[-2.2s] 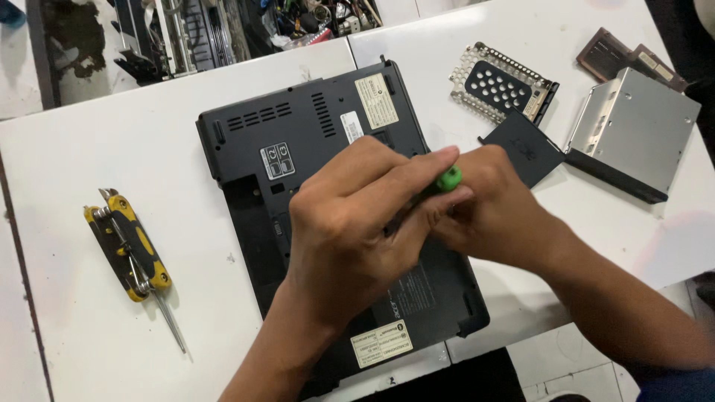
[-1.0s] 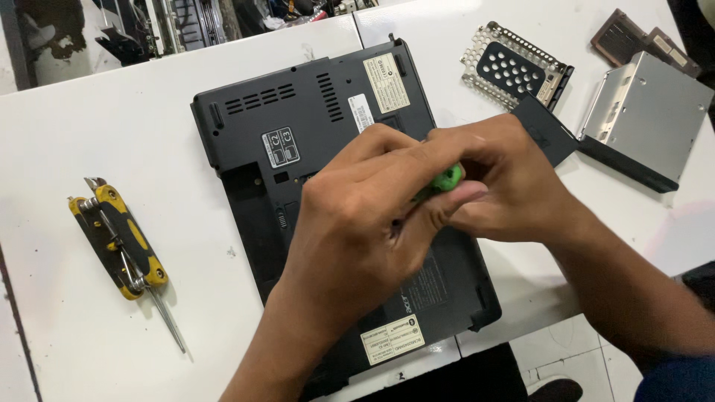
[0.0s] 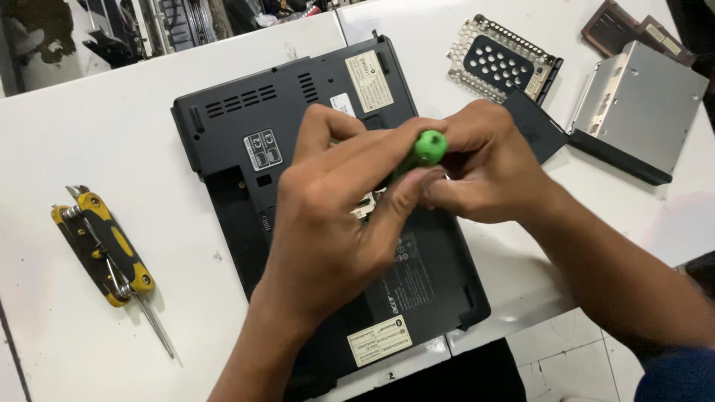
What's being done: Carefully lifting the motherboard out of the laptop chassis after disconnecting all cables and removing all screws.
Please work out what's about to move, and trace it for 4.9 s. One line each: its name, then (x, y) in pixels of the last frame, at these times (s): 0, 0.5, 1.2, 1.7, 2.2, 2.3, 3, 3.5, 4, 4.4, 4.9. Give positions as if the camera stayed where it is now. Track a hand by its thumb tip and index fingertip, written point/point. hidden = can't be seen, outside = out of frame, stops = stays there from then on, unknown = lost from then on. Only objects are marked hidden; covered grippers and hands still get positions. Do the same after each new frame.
green screwdriver handle: (427, 150) (407, 170) (405, 183) (402, 159) (396, 207) (378, 196) (422, 170) (402, 207) (415, 177) (480, 118) (490, 121)
metal screwdriver shaft with black collar: hidden hidden hidden hidden hidden hidden hidden hidden hidden (407, 173) (432, 184)
left hand: (438, 177)/(435, 130) (442, 195)/(435, 146) (445, 191)/(407, 175) (409, 174)/(409, 130) (460, 203)/(433, 177) (436, 171)/(421, 165) (450, 181)/(463, 160) (477, 202)/(449, 160) (452, 190)/(445, 138) (402, 205)/(359, 114) (428, 220)/(413, 212)
right hand: (403, 194)/(440, 197) (400, 216)/(377, 175) (393, 205)/(411, 199) (392, 201)/(389, 183) (389, 216)/(388, 205) (380, 194)/(395, 201) (391, 195)/(440, 190) (420, 204)/(425, 216) (387, 202)/(422, 200) (422, 172)/(428, 151) (477, 153)/(464, 143)

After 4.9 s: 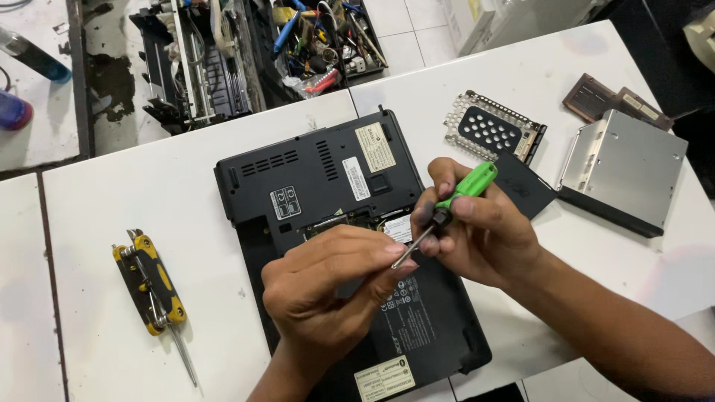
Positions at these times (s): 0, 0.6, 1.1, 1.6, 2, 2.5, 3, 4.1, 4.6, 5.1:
green screwdriver handle: (469, 186) (455, 197) (419, 215) (426, 207) (433, 199) (429, 209) (414, 233) (418, 216) stops
metal screwdriver shaft with black collar: (420, 239) (387, 214) (323, 212) (362, 213) (354, 210) (356, 222) (370, 243) (350, 215) stops
left hand: (414, 270)/(399, 263) (360, 232)/(356, 229) (329, 214)/(343, 213) (348, 233)/(356, 189) (334, 232)/(322, 224) (351, 236)/(334, 226) (386, 258)/(377, 236) (305, 283)/(280, 258) (311, 279)/(271, 241) (286, 284)/(265, 231)
right hand: (459, 213)/(451, 203) (428, 234)/(430, 201) (403, 230)/(403, 213) (401, 227)/(398, 197) (408, 214)/(406, 189) (407, 223)/(404, 199) (390, 256)/(393, 227) (399, 233)/(395, 211) (392, 237)/(390, 216) (392, 234)/(390, 214)

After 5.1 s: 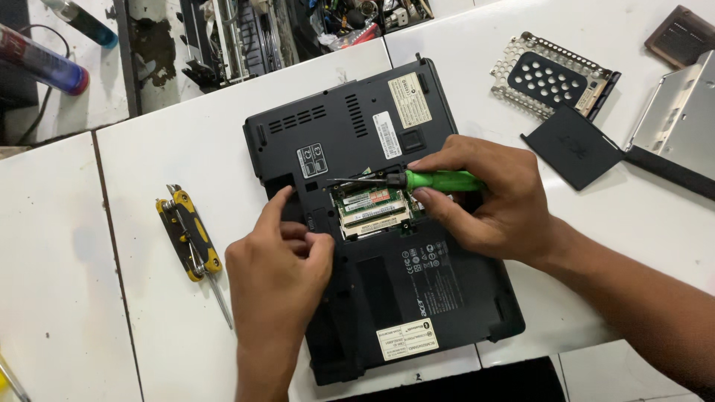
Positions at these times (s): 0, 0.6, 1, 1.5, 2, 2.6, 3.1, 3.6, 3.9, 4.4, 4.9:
black Acer laptop: (382, 219) (382, 219) (382, 219) (382, 219) (382, 219) (382, 219) (382, 219) (382, 219) (382, 219) (389, 211) (395, 208)
green screwdriver handle: (445, 180) (446, 177) (441, 177) (440, 177) (443, 177) (442, 178) (434, 184) (443, 189) (426, 199) (424, 200) (440, 201)
metal screwdriver shaft with black collar: (372, 180) (375, 176) (370, 177) (373, 178) (379, 180) (379, 182) (377, 194) (400, 198) (389, 205) (383, 209) (378, 213)
small black plastic strip cover: (314, 232) (295, 234) (296, 234) (291, 214) (284, 225) hidden hidden hidden hidden hidden hidden
left hand: (312, 245)/(293, 192) (299, 252)/(293, 198) (328, 245)/(305, 211) (311, 199)/(304, 187) (291, 226)/(280, 171) (324, 224)/(305, 216) (353, 267)/(335, 196) (358, 249)/(335, 187) (325, 187)/(274, 134) (326, 189)/(276, 134) (330, 196)/(276, 131)
right hand: (418, 197)/(417, 175) (421, 194)/(420, 172) (417, 194)/(417, 173) (416, 192)/(415, 172) (422, 192)/(421, 172) (420, 193)/(420, 173) (412, 209)/(409, 183) (425, 213)/(419, 184) (422, 215)/(413, 195) (422, 216)/(407, 194) (403, 219)/(395, 204)

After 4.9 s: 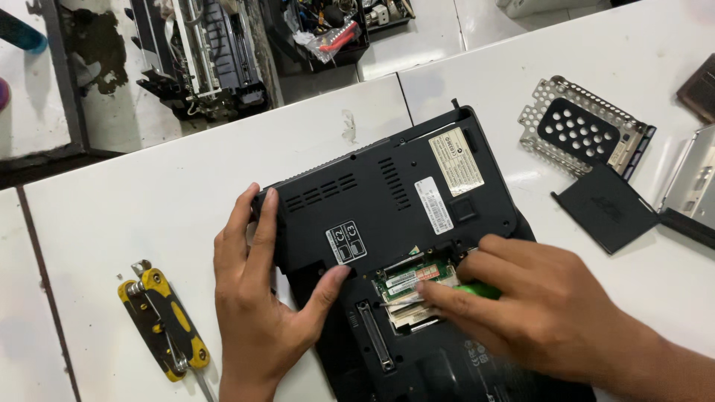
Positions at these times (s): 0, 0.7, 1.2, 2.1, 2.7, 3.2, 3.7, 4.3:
black Acer laptop: (425, 299) (420, 301) (411, 306) (417, 305) (417, 305) (417, 305) (410, 318) (413, 328)
green screwdriver handle: (478, 290) (458, 295) hidden hidden hidden hidden (506, 247) hidden
metal screwdriver shaft with black collar: (402, 300) (400, 309) hidden hidden hidden (431, 262) (455, 235) (468, 178)
left hand: (339, 272)/(271, 200) (352, 268)/(273, 189) (327, 240)/(280, 187) (362, 281)/(376, 235) (314, 275)/(344, 227) (308, 266)/(285, 189) (228, 257)/(128, 185) (245, 327)/(121, 202)
right hand: (432, 307)/(424, 294) (421, 309)/(421, 303) (417, 299)/(404, 296) (446, 292)/(451, 282) (397, 317)/(415, 307) (458, 279)/(470, 276) (476, 246)/(459, 242) (483, 193)/(465, 221)

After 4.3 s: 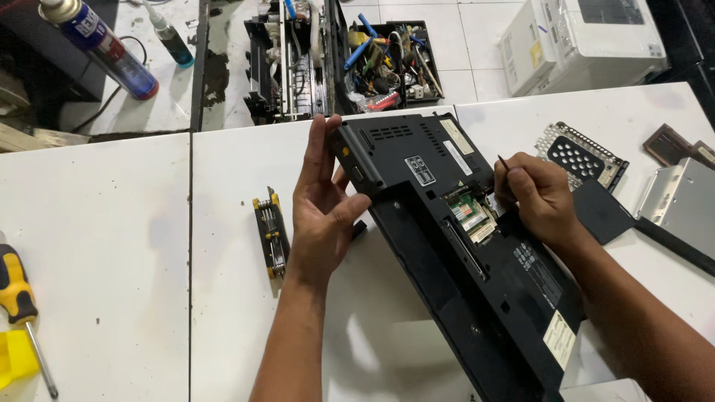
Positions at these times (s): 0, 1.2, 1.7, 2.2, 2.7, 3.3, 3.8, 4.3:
black Acer laptop: (464, 246) (461, 242) (455, 241) (442, 233) (451, 224) (457, 224) (443, 228) (444, 225)
metal screwdriver shaft with black collar: (503, 163) (496, 155) (490, 159) (486, 154) (496, 147) (502, 143) (495, 150) (465, 385)
left hand: (371, 206)/(317, 125) (430, 313)/(429, 205) (410, 305)/(416, 224) (389, 267)/(387, 180) (412, 266)/(396, 166) (426, 267)/(402, 164) (423, 255)/(404, 184) (391, 226)/(374, 171)
right hand: (513, 171)/(497, 196) (508, 167)/(508, 193) (504, 173)/(491, 196) (498, 165)/(484, 190) (511, 158)/(489, 185) (513, 155)/(491, 181) (511, 160)/(491, 188) (454, 394)/(432, 332)

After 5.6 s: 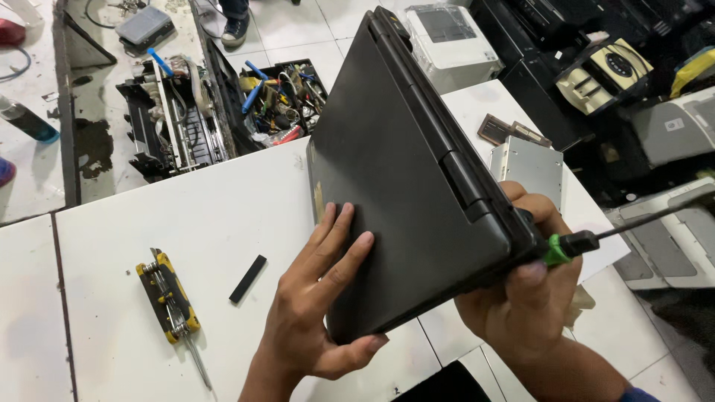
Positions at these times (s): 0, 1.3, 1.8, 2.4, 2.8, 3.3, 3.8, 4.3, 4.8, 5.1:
black Acer laptop: (413, 184) (409, 245) (394, 247) (399, 257) (396, 212) (398, 208) (404, 219) (393, 271) (381, 272) (380, 276)
green screwdriver handle: (552, 251) hidden (527, 248) (530, 178) (531, 135) (525, 112) (512, 115) (520, 223) (529, 337) hidden
metal screwdriver shaft with black collar: (620, 229) (552, 185) (554, 194) (555, 206) (537, 118) (528, 96) (515, 92) (538, 315) (526, 357) hidden
left hand: (385, 344)/(368, 243) (463, 365)/(445, 304) (540, 320)/(475, 288) (437, 347)/(439, 317) (451, 314)/(451, 314) (452, 328)/(463, 327) (470, 334)/(485, 336) (377, 354)/(431, 385) (393, 345)/(403, 333) (410, 326)/(420, 325)
right hand: (526, 270)/(505, 238) (544, 202)/(499, 204) (499, 283)/(492, 225) (502, 214)/(502, 211) (505, 125)/(518, 153) (497, 98)/(519, 126) (489, 114)/(505, 135) (513, 292)/(491, 283) (494, 349)/(471, 307) (498, 308)/(475, 285)

